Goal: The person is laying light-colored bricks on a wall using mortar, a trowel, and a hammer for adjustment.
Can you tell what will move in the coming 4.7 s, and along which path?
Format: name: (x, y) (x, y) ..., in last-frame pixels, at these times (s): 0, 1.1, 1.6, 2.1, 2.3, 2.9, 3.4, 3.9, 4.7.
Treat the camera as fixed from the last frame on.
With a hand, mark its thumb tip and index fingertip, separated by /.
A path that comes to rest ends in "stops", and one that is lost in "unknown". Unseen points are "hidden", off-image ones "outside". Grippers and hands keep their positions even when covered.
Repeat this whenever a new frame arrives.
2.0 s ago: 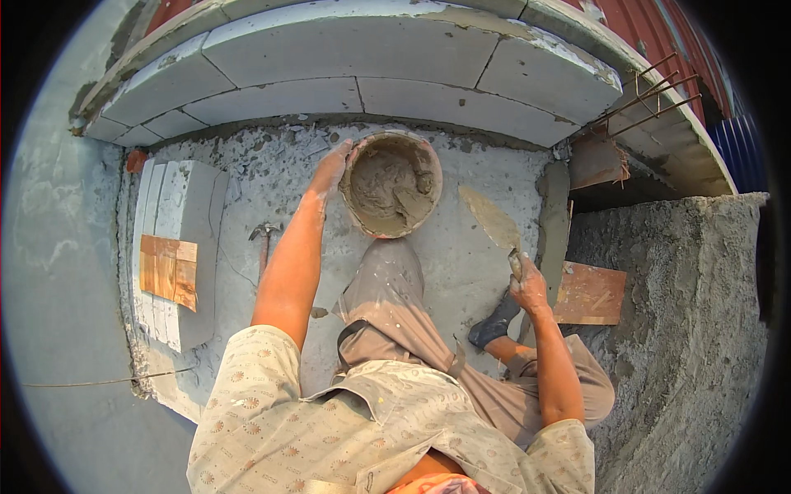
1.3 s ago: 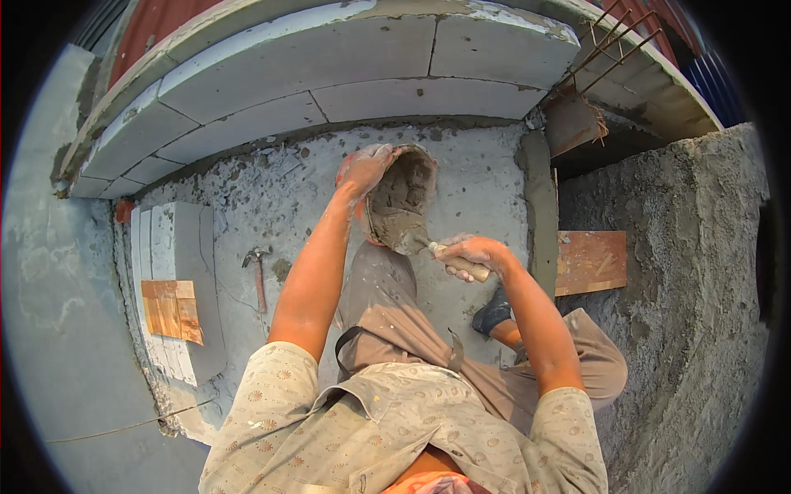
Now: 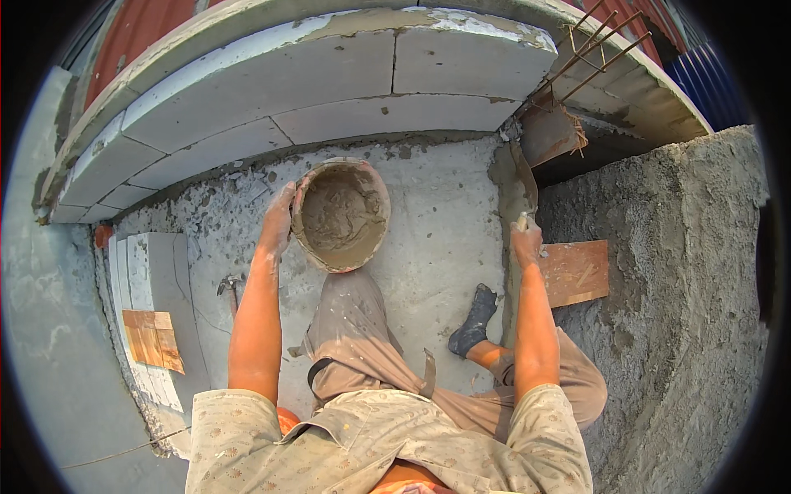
orange bucket of mortar: (340, 215) (349, 214) (352, 218) (348, 216) (347, 218) (363, 221) (362, 218) (347, 220) (352, 215)
trowel with wooden handle: (525, 194) (429, 244) (538, 218) (537, 260) (518, 248) (386, 259) (542, 246) (531, 276) (390, 273)
left hand: (292, 184)/(306, 182) (311, 176)/(323, 176) (314, 178)/(325, 178) (310, 174)/(320, 174) (311, 178)/(321, 179) (338, 179)/(346, 181) (327, 175)/(336, 174) (312, 180)/(322, 178) (316, 177)/(327, 177)
right hand: (515, 224)/(527, 216) (457, 287)/(441, 272) (532, 243)/(539, 235) (522, 289)/(538, 282) (503, 282)/(514, 270) (413, 293)/(409, 285) (521, 288)/(536, 272) (516, 312)/(530, 300) (429, 314)/(418, 303)

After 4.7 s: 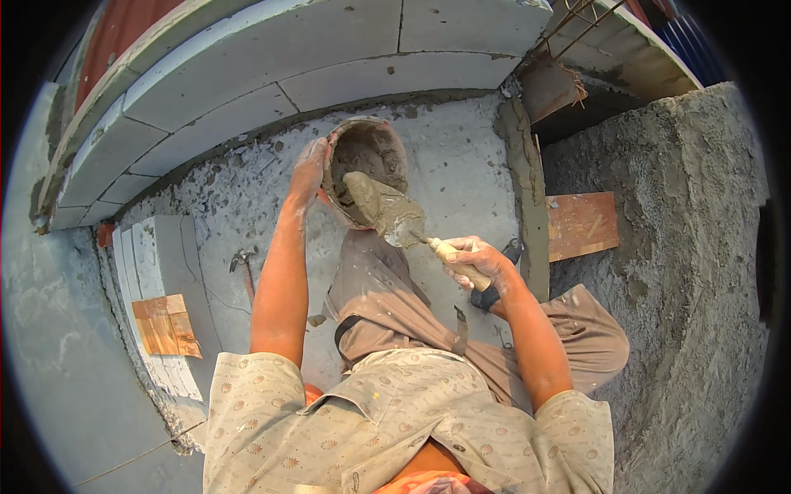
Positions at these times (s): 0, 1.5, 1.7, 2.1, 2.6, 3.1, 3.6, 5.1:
orange bucket of mortar: (365, 169) (368, 176) (356, 175) (309, 188) stops
trowel with wooden handle: (405, 228) (393, 211) (416, 229) (564, 246) (558, 291) (456, 179) (330, 194) (330, 194)
white concrete block: (180, 290) (180, 290) (180, 290) (180, 290) (180, 290) (180, 290) (180, 290) (200, 286)
left hand: (324, 138)/(335, 139) (347, 133)/(355, 136) (307, 147)/(321, 145) (252, 209)/(269, 201) (315, 258)/(299, 252) (345, 254)/(348, 267) (214, 315)/(229, 306) (254, 350)/(228, 372)
right hand: (452, 259)/(438, 252) (422, 244)/(415, 234) (467, 271)/(450, 256) (562, 292)/(568, 274) (549, 323)/(560, 311) (478, 244)/(479, 215) (455, 212)/(459, 192) (463, 217)/(460, 205)

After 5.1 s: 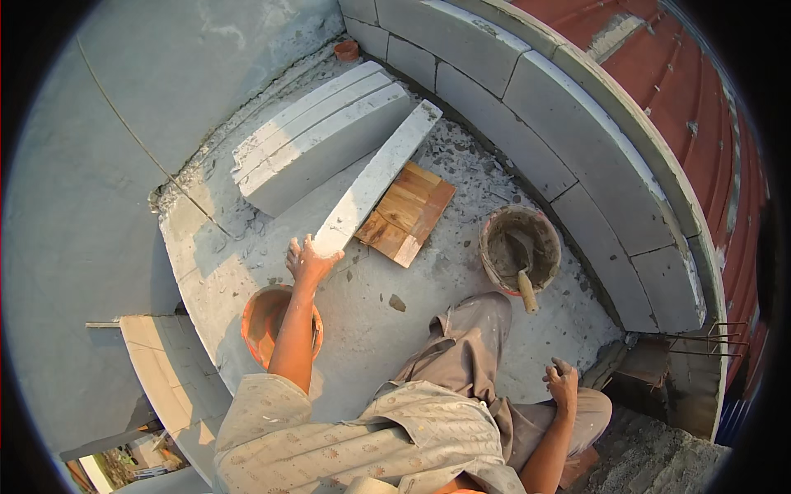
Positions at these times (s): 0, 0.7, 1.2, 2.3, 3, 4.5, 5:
trowel with wooden handle: (520, 266) (520, 266) (520, 266) (523, 249) (573, 176) (488, 58) (563, 102)
white concrete block: (377, 178) (412, 233) (410, 242) (369, 125) (391, 117) (403, 116) (414, 115)
left hand: (332, 256)/(293, 236) (377, 268)/(369, 265) (319, 197)/(346, 205) (305, 72)/(287, 62) (370, 88)/(322, 59) (403, 102)/(343, 65) (409, 101)/(344, 64)
right hand: (550, 370)/(552, 361) (514, 361)/(528, 336) (417, 294)/(410, 235) (528, 279)/(529, 277) (572, 273)/(566, 238) (521, 101)/(504, 105) (572, 172)/(577, 145)

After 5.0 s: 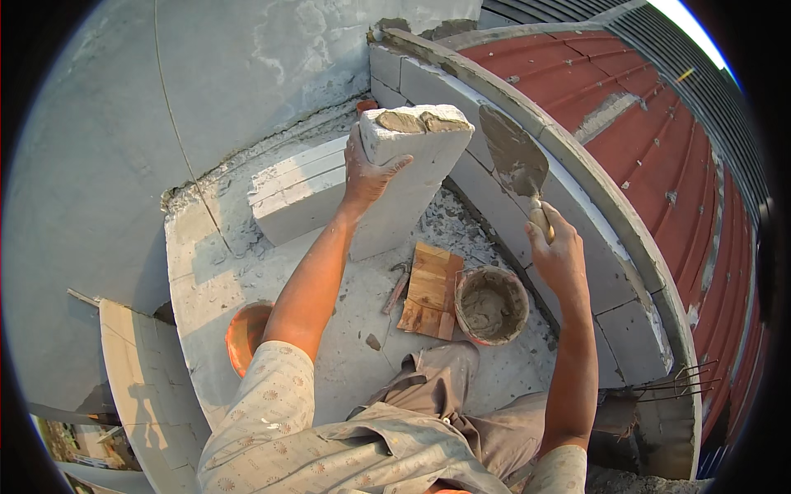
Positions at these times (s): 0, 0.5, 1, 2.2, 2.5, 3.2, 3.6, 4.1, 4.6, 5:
trowel with wooden handle: (524, 170) (454, 195) (500, 155) (490, 329) stops
white concrete block: (410, 177) (414, 175) (430, 174) (354, 237) (371, 221) (660, 284) (617, 447) (553, 462) (561, 444) (568, 439)
left hand: (408, 163)/(364, 124) (425, 166)/(380, 127) (441, 172)/(394, 126) (327, 261)/(318, 241) (303, 197)/(293, 164) (720, 146)/(704, 143) (648, 375)/(639, 394) (572, 430)/(551, 428) (587, 413)/(573, 416) (601, 408)/(589, 409)
right hand: (527, 226)/(535, 206) (492, 250)/(496, 233) (501, 226)/(513, 196) (406, 277)/(417, 210) (402, 253)/(435, 166) (577, 408)/(670, 402) (589, 490)/(638, 487) (535, 489)/(567, 486) (549, 466)/(577, 462) (546, 462)/(574, 457)

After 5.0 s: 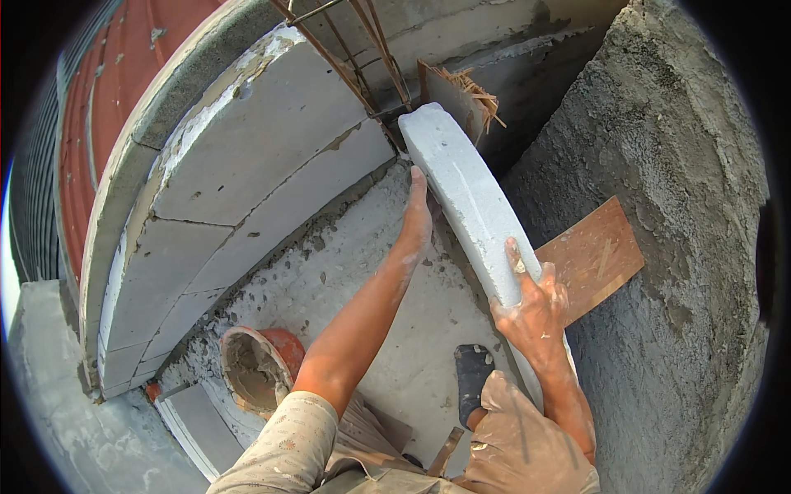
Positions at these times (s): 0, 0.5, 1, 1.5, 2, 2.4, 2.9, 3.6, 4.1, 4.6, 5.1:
white concrete block: (476, 222) (492, 265) (495, 295) (489, 297) (483, 291) (485, 281) (492, 279) (482, 246) (482, 246) (466, 283) (452, 344)
claw hammer: (271, 433) (271, 433) (271, 433) (271, 433) (271, 433) (271, 433) (271, 433) (271, 433) (271, 433) (266, 428) (206, 463)
left hand: (419, 163)/(432, 163) (420, 101)/(402, 99) (398, 101)/(389, 99) (393, 100)/(383, 98) (394, 100)/(383, 97) (407, 107)/(381, 101) (410, 107)/(387, 100) (343, 427)/(317, 402) (299, 429)/(304, 427) (291, 410)/(299, 406) (229, 451)/(231, 449)
right hand: (500, 303)/(511, 243) (556, 379)/(596, 323) (558, 404)/(549, 378) (555, 402)/(544, 379) (536, 409)/(525, 396) (542, 401)/(531, 383) (556, 424)/(547, 402) (624, 368)/(620, 346) (618, 345)/(634, 300) (485, 445)/(491, 415) (460, 462)/(469, 433)

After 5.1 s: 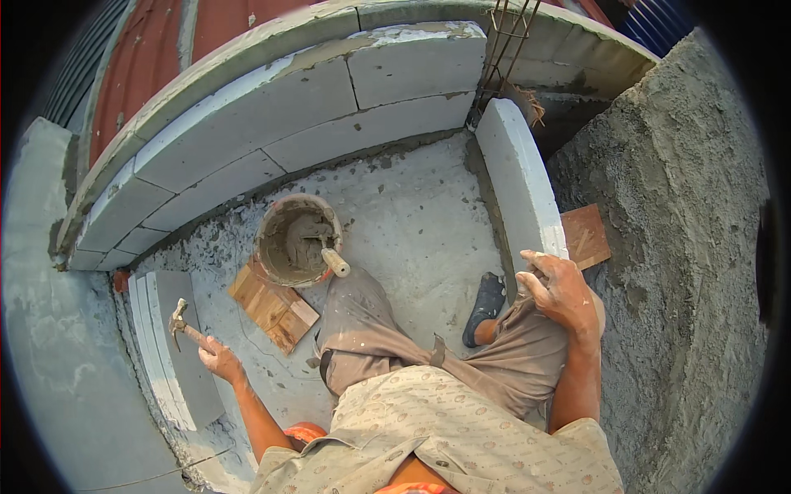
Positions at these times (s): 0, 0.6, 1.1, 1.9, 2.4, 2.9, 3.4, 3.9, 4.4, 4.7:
claw hammer: (193, 332) (654, 228) (610, 94) (532, 149) (540, 161) stops
left hand: (212, 338)/(211, 340) (568, 249)/(563, 219) (552, 225)/(506, 202) (543, 228)/(509, 207) (535, 30)/(521, 14) (549, 12)/(538, 12) (555, 8)/(546, 4) (538, 19)/(527, 9) (483, 140)/(475, 138) (526, 181)/(496, 174)
right hand: (521, 276)/(525, 255) (645, 220)/(640, 205) (591, 118)/(588, 113) (530, 165)/(535, 169) (537, 180)/(538, 185) (539, 178)/(540, 185) stops

